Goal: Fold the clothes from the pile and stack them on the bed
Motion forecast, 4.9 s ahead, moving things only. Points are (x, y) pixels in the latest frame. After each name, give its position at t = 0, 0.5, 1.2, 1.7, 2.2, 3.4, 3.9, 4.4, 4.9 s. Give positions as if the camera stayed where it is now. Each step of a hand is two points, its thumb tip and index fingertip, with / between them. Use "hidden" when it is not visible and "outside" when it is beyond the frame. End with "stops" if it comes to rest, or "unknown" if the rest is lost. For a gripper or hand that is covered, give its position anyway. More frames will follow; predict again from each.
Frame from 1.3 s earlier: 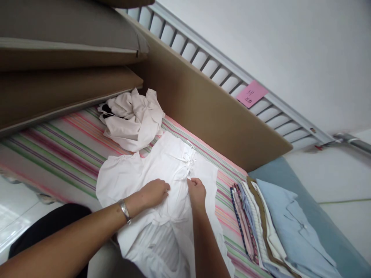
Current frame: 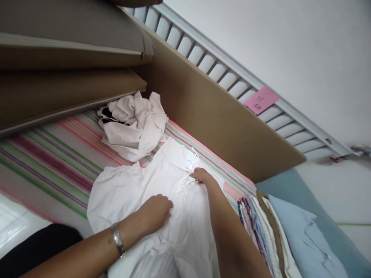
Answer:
left hand: (169, 213)/(173, 211) (168, 213)/(171, 214) (174, 201)/(178, 194) (192, 196)/(192, 194) (178, 188)/(180, 181) (178, 190)/(178, 194) (181, 193)/(183, 195) (179, 191)/(182, 190) (182, 193)/(180, 197)
right hand: (192, 177)/(193, 176) (194, 170)/(193, 169) (184, 185)/(184, 191) (192, 193)/(187, 192) (194, 193)/(190, 193) (191, 188)/(183, 192) (188, 191)/(184, 197) (186, 199)/(184, 198) (186, 190)/(187, 190)

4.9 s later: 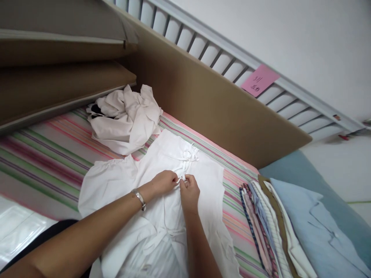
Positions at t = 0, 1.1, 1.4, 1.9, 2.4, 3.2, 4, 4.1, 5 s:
left hand: (177, 182)/(176, 187) (167, 165)/(171, 166) (162, 160)/(167, 162) (163, 160)/(168, 161) (186, 182)/(194, 182) (167, 183)/(171, 181) (175, 181)/(181, 183) (174, 185)/(182, 185) (174, 178)/(178, 180)
right hand: (182, 180)/(183, 179) (181, 181)/(180, 183) (186, 187)/(184, 188) (190, 186)/(189, 186) unknown

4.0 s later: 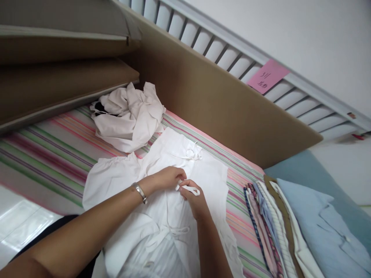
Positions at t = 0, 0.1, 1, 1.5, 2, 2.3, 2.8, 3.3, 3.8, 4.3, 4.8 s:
left hand: (178, 179)/(184, 181) (177, 183)/(185, 183) (177, 176)/(181, 179) (173, 182)/(170, 181) (174, 171)/(178, 170) (178, 171)/(184, 172) (189, 165)/(196, 164) (191, 186)/(199, 190) (179, 180)/(182, 181) (179, 170)/(183, 173) (181, 160)/(184, 163)
right hand: (181, 187)/(181, 186) (182, 187)/(182, 186) (183, 181)/(181, 180) (188, 181)/(187, 179) (187, 181)/(187, 180) (187, 181)/(187, 180) (188, 181)/(187, 180) (187, 181)/(185, 180) (187, 180)/(185, 178) (190, 187)/(188, 182) (185, 195)/(182, 194)

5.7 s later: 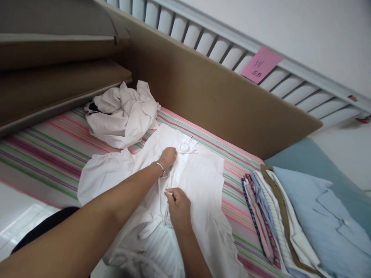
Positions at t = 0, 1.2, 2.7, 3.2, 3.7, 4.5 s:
white tie-front blouse: (162, 198) (168, 211) (168, 207) (155, 205) (143, 195) (147, 193)
left hand: (173, 155)/(176, 156) (95, 178)/(92, 176) (175, 268)/(184, 236) (176, 233)/(182, 215) unknown
right hand: (168, 192)/(165, 192) outside/(236, 266) outside/(236, 267) (205, 248)/(210, 225) (154, 232)/(156, 214) (162, 257)/(165, 234)

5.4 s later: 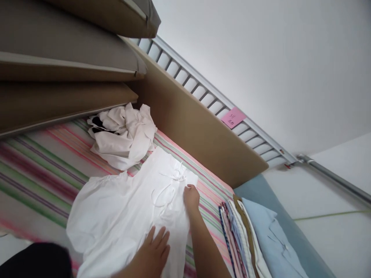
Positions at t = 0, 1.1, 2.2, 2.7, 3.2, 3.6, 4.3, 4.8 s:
white tie-front blouse: (141, 214) (147, 209) (144, 222) (156, 238) (155, 244) (157, 244) (155, 245) (153, 242)
left hand: (166, 275)/(171, 247) (167, 255)/(168, 250) outside/(170, 256) outside outside outside outside outside
right hand: (187, 187)/(187, 186) (182, 180)/(186, 176) (162, 266)/(174, 243) outside outside outside outside outside

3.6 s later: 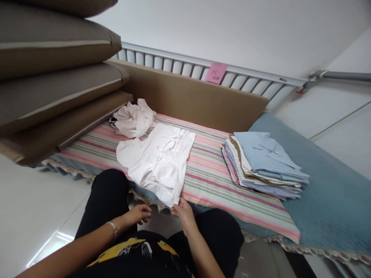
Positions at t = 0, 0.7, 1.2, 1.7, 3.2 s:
left hand: (151, 215)/(150, 212) (167, 201)/(168, 199) (173, 192)/(172, 195) (170, 190)/(172, 187) (120, 156)/(115, 151)
right hand: (172, 202)/(173, 199) (174, 199)/(175, 197) (177, 192)/(180, 194) (180, 189)/(180, 196) (172, 177)/(177, 169)

